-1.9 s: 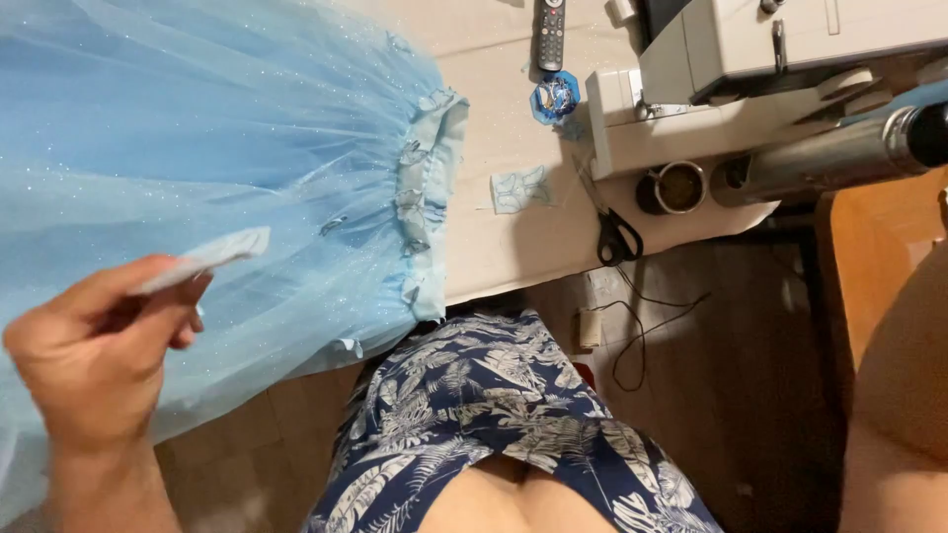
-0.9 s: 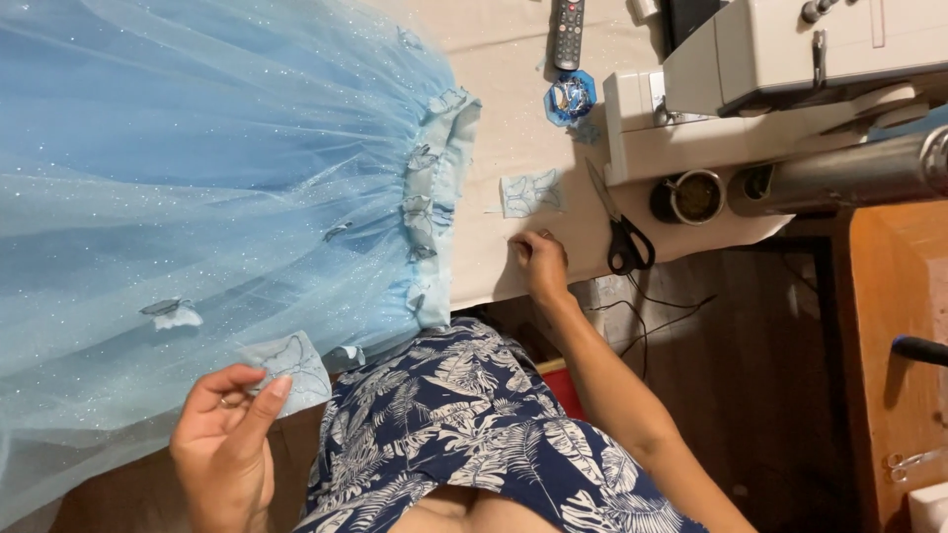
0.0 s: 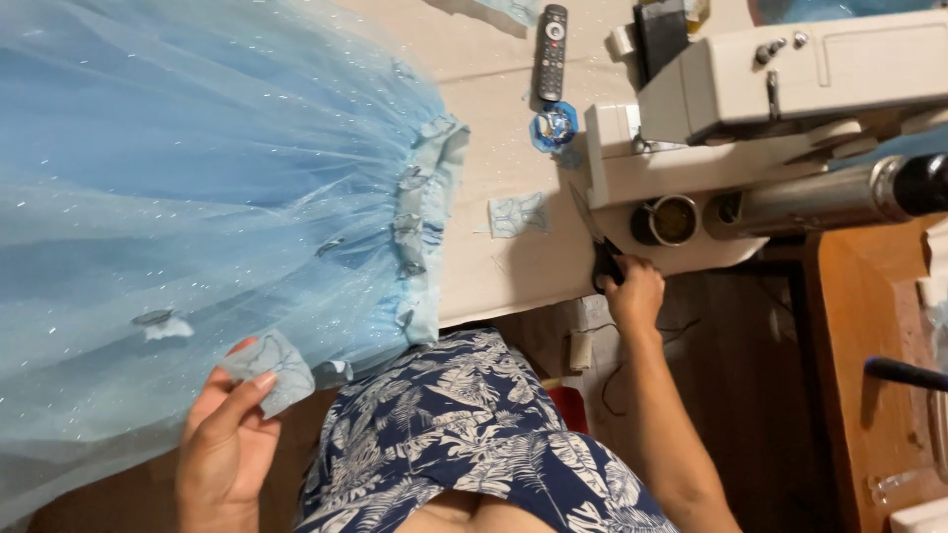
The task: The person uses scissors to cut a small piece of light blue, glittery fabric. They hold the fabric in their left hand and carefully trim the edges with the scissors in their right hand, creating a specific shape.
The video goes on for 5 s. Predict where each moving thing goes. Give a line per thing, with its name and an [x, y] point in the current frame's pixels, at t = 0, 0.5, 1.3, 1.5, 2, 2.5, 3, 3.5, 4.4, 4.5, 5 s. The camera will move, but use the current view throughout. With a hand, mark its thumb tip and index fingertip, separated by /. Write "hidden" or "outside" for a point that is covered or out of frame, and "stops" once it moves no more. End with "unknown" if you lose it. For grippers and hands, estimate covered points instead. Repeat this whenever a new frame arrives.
black-handled scissors: [598, 243] [604, 286] [388, 427] [393, 416] [398, 425] [387, 369] [402, 420] [136, 468] outside outside outside
small light blue fabric piece with butterfly outline: [270, 372] [276, 368] [197, 463] [207, 469] [183, 418] [314, 421] [283, 431] [95, 496] outside outside outside
left hand: [266, 382]/[255, 345] [276, 380]/[265, 350] [186, 472]/[198, 444] [197, 475]/[205, 455] [171, 422]/[162, 418] [307, 427]/[303, 417] [283, 430]/[267, 424] [82, 505]/[82, 476] outside outside outside
right hand: [604, 279]/[617, 258] [612, 324]/[625, 306] [386, 448]/[399, 468] [390, 421]/[395, 438] [398, 422]/[396, 440] [350, 394]/[370, 385] [399, 436]/[394, 444] [120, 527]/[159, 495] outside outside outside

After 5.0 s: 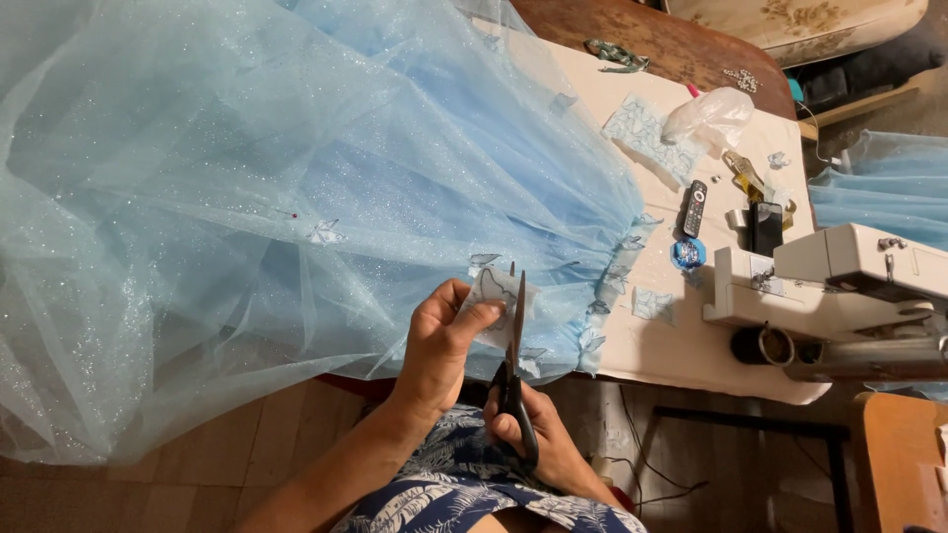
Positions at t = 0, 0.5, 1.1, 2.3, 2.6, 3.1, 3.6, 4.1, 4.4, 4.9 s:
small light blue fabric piece with butterfly outline: [498, 305] [499, 312] [498, 317] [502, 333] [500, 332] [489, 323] [479, 327] stops
left hand: [495, 309]/[483, 307] [500, 318]/[492, 313] [499, 321]/[486, 319] [503, 327]/[489, 315] [504, 323]/[489, 313] [496, 321]/[479, 293] [492, 330]/[472, 295] stops
right hand: [495, 417]/[493, 416] [502, 414]/[489, 402] [503, 412]/[491, 408] [503, 414]/[487, 409] [502, 413]/[488, 410] [499, 416]/[487, 418] [498, 430]/[487, 421] stops

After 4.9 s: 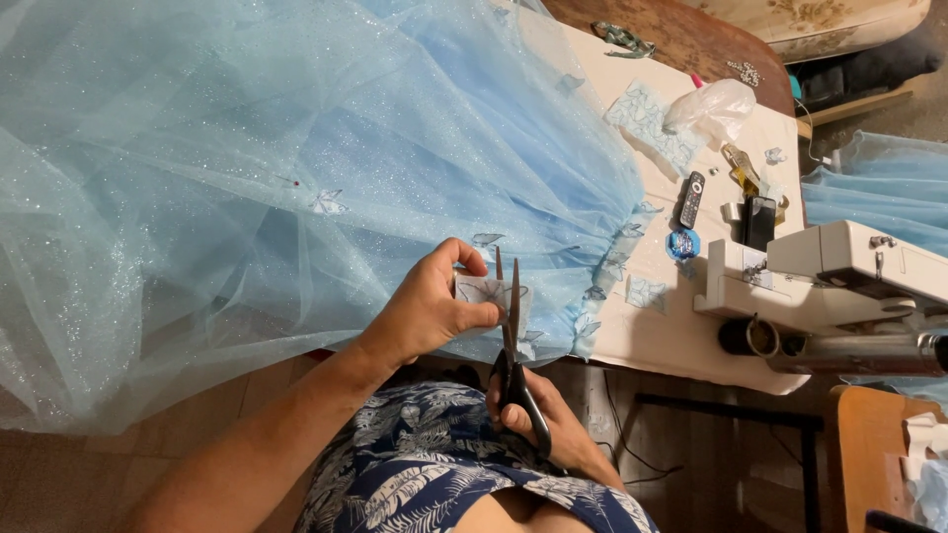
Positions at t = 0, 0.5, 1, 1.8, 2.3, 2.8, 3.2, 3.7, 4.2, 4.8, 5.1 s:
right hand: [503, 410]/[493, 403] [509, 400]/[495, 393] [506, 399]/[493, 397] [509, 417]/[500, 408] [509, 420]/[503, 410] [511, 404]/[492, 395] [510, 405]/[497, 401] [508, 408]/[501, 403] [509, 402]/[492, 395] [503, 394]/[490, 388] [505, 390]/[487, 387]

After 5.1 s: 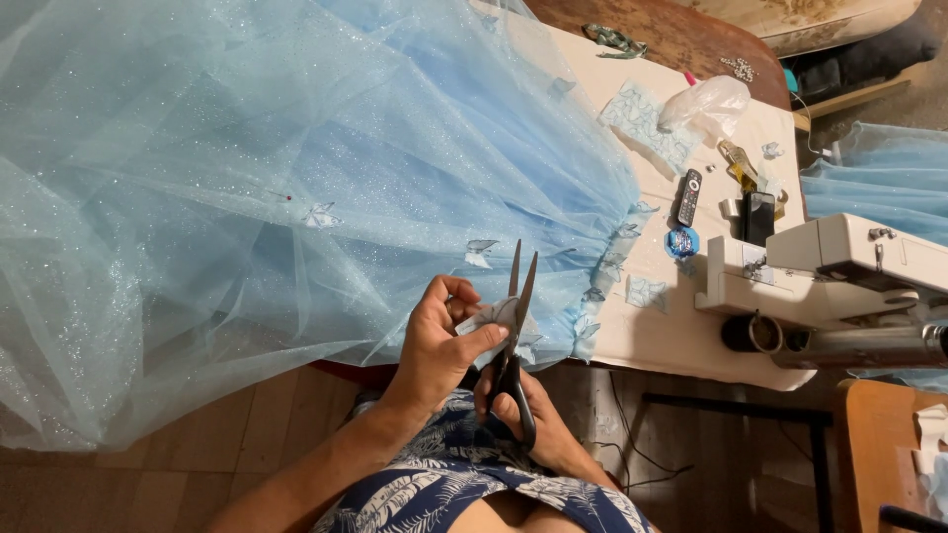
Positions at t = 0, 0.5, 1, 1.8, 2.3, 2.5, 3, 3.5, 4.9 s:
small light blue fabric piece with butterfly outline: [490, 321] [488, 326] [489, 336] [475, 335] [461, 334] [460, 337] [453, 340] [451, 299] [463, 283]
left hand: [502, 328]/[476, 301] [501, 331]/[476, 302] [496, 316]/[498, 304] [490, 316]/[487, 314] [485, 322]/[481, 326] [482, 324]/[483, 323] [480, 324]/[480, 329] [461, 326]/[465, 310] [467, 305]/[467, 276]
right hand: [498, 397]/[482, 394] [497, 399]/[481, 396] [494, 404]/[482, 401] [494, 411]/[484, 408] [494, 422]/[499, 416] [496, 423]/[499, 407] [500, 417]/[508, 409] [499, 416]/[509, 412] [498, 407]/[499, 412]

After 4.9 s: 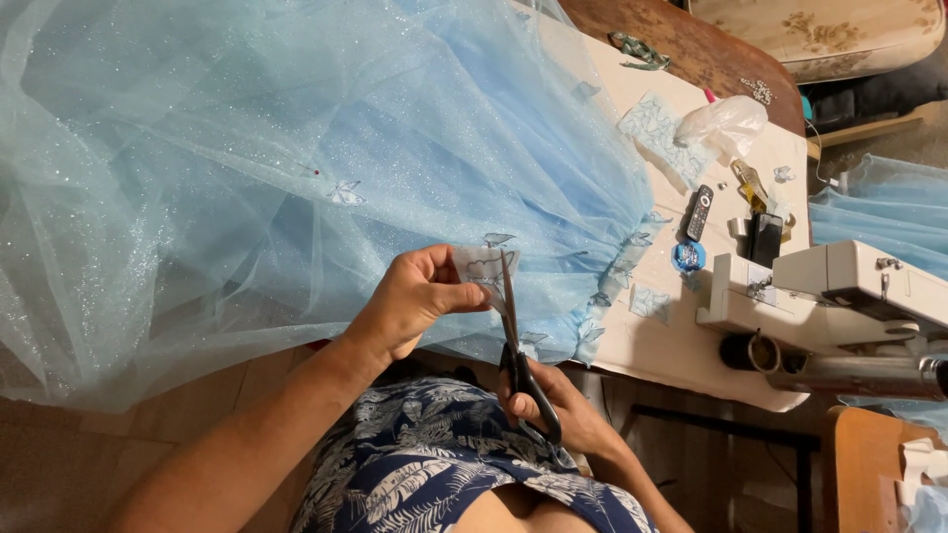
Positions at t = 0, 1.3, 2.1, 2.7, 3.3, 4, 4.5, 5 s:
small light blue fabric piece with butterfly outline: [483, 274] [484, 278] [490, 285] [487, 285] [489, 290] [494, 291] [505, 311] [516, 325]
left hand: [486, 297]/[487, 268] [493, 297]/[496, 291] [488, 304]/[492, 302] [485, 304]/[491, 304] [487, 309]/[496, 306] [488, 297]/[476, 271] [514, 303]/[514, 300] [525, 320]/[524, 321]

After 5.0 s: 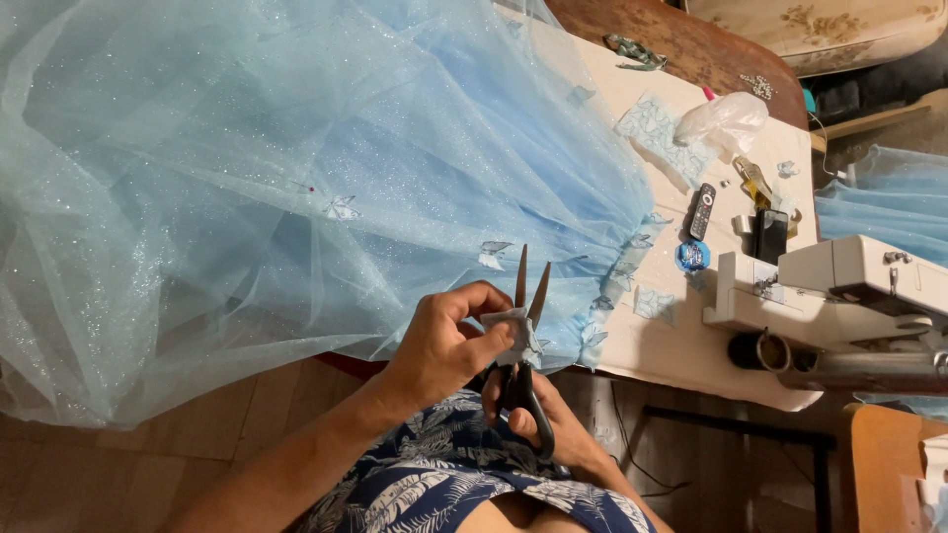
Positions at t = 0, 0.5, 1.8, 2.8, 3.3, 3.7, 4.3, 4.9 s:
black-handled scissors: [520, 351] [520, 354] [492, 355] [451, 376] [390, 389] [393, 378] [455, 366] [446, 347]
small light blue fabric piece with butterfly outline: [510, 333] [511, 337] [471, 336] [397, 328] [322, 332] [340, 330] [402, 320] [406, 285]
left hand: [518, 328]/[518, 329] [512, 330]/[520, 326] [478, 325]/[485, 321] [414, 347]/[414, 322] [339, 346]/[350, 353] [361, 337]/[370, 329] [424, 330]/[435, 315] [409, 304]/[419, 295]
right hand: [511, 416]/[492, 404] [508, 414]/[495, 404] [488, 424]/[479, 410] [448, 437]/[449, 427] [391, 467]/[392, 442] [387, 453]/[399, 431] [464, 438]/[457, 416] [447, 411]/[450, 405]

